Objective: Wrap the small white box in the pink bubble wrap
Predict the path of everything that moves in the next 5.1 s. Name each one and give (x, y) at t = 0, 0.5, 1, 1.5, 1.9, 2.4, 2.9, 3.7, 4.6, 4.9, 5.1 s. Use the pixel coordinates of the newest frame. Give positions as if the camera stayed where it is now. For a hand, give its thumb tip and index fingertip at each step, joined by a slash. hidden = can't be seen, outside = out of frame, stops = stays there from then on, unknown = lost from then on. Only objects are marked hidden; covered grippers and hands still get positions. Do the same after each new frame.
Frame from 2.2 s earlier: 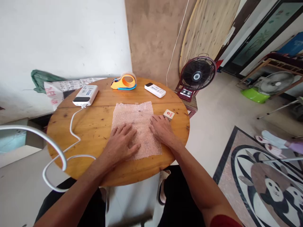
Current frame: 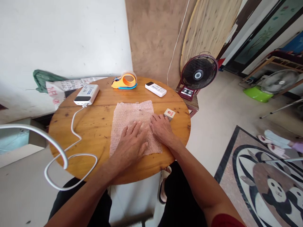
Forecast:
small white box with red logo: (169, 114) (169, 114) (169, 114) (169, 114) (169, 114) (168, 115) (151, 118) (142, 119) (138, 125) (137, 127) (136, 126)
left hand: (144, 142)/(147, 130) (151, 145)/(151, 131) (150, 144)/(151, 130) (152, 147)/(152, 130) (152, 147)/(151, 131) (151, 147)/(151, 132) (152, 147)/(151, 131) (131, 136)/(135, 136) (126, 131)/(125, 117) stops
right hand: (151, 124)/(152, 120) (152, 124)/(152, 122) (152, 124)/(151, 122) (152, 124)/(151, 122) (155, 123)/(151, 119) (168, 118)/(172, 107) (152, 124)/(153, 113) (143, 122)/(142, 115) (139, 131)/(137, 119) stops

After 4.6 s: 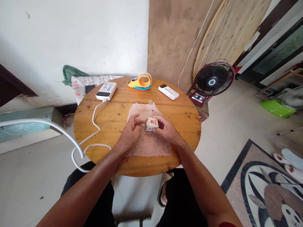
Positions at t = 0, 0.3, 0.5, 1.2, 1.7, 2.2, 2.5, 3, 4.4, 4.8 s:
small white box with red logo: (151, 124) (150, 126) (149, 125) (150, 126) (149, 126) (150, 126) (150, 126) (150, 126) (153, 133) (153, 134)
pink bubble wrap sheet: (148, 131) (148, 131) (148, 131) (148, 131) (148, 131) (148, 131) (152, 131) (153, 122) (152, 125) (154, 125)
left hand: (140, 128)/(140, 115) (141, 129)/(141, 115) (141, 129)/(142, 115) (143, 128)/(144, 117) (143, 129)/(144, 117) (142, 128)/(142, 116) (141, 127)/(142, 117) (149, 132)/(149, 123) (151, 130)/(148, 131) (150, 129)/(149, 130)
right hand: (152, 130)/(151, 119) (152, 131)/(149, 119) (151, 131)/(149, 119) (151, 132)/(149, 120) (151, 132)/(149, 120) (160, 130)/(160, 129) (155, 157)/(158, 148) (158, 138)/(155, 141) (160, 130)/(160, 131) (162, 129)/(162, 132)

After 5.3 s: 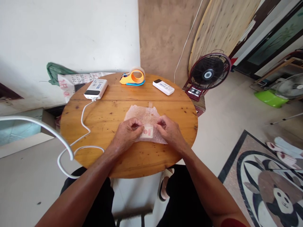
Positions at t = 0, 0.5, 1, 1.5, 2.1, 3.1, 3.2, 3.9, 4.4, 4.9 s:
pink bubble wrap sheet: (145, 124) (143, 123) (142, 123) (140, 124) (139, 123) (147, 122) (147, 122) (152, 125) stops
left hand: (143, 128)/(141, 129) (143, 127)/(142, 129) (139, 126)/(138, 124) (132, 126)/(124, 117) (131, 130)/(128, 124) (141, 135)/(147, 128) (141, 135)/(148, 132) (140, 135)/(147, 137) (146, 133)/(148, 137) (145, 134)/(148, 136)
right hand: (157, 125)/(157, 124) (147, 132)/(145, 130) (144, 138)/(145, 133) (144, 137)/(146, 135) (143, 138)/(146, 133) (143, 137)/(143, 119) (145, 137)/(143, 119) (156, 138)/(157, 124) (165, 133)/(167, 133) (157, 132)/(158, 130)

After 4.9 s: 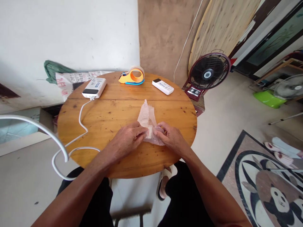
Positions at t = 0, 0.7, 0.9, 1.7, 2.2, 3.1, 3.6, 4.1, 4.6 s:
pink bubble wrap sheet: (150, 125) (149, 125) (148, 125) (150, 125) (149, 124) (145, 121) stops
left hand: (144, 134)/(147, 136) (144, 133)/(147, 136) (144, 133)/(147, 136) (144, 133)/(147, 135) (144, 133)/(148, 135) (143, 136)/(147, 127) (149, 132)/(147, 126) (143, 134)/(147, 126) (142, 134)/(146, 132)
right hand: (156, 131)/(157, 130) (160, 138)/(156, 131) (158, 139)/(153, 124) (160, 132)/(165, 135) (156, 128)/(157, 128) (150, 126)/(149, 118) (155, 132)/(147, 117) (157, 117)/(156, 114) (153, 113)/(151, 109)

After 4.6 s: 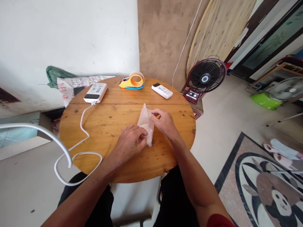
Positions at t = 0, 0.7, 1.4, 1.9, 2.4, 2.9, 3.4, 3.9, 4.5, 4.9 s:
right hand: (153, 117)/(151, 114) (157, 120)/(153, 119) (155, 116)/(154, 117) (150, 122)/(146, 121) (156, 119)/(153, 116) (150, 119)/(150, 118) (146, 118)/(148, 121) (147, 119)/(151, 121) (145, 115)/(148, 117) (147, 120)/(149, 121)

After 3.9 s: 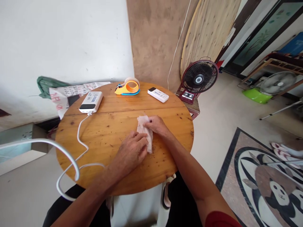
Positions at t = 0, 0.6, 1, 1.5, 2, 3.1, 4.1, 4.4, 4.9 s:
pink bubble wrap sheet: (145, 132) (145, 129) (146, 130) (144, 137) (145, 147) (145, 149) (147, 147) (147, 147) (146, 145)
left hand: (143, 145)/(147, 149) (143, 142)/(146, 145) (143, 141)/(146, 143) (141, 141)/(138, 131) (143, 143)/(143, 142) (138, 150)/(144, 144) (149, 151)/(151, 143) (149, 151)/(153, 139) (151, 150)/(154, 138)
right hand: (145, 125)/(149, 127) (143, 122)/(146, 124) (146, 128)/(148, 129) (149, 138)/(145, 137) (150, 147)/(143, 144) (152, 149)/(143, 146) (149, 150)/(144, 142) (148, 148)/(145, 145) (148, 145)/(146, 143)

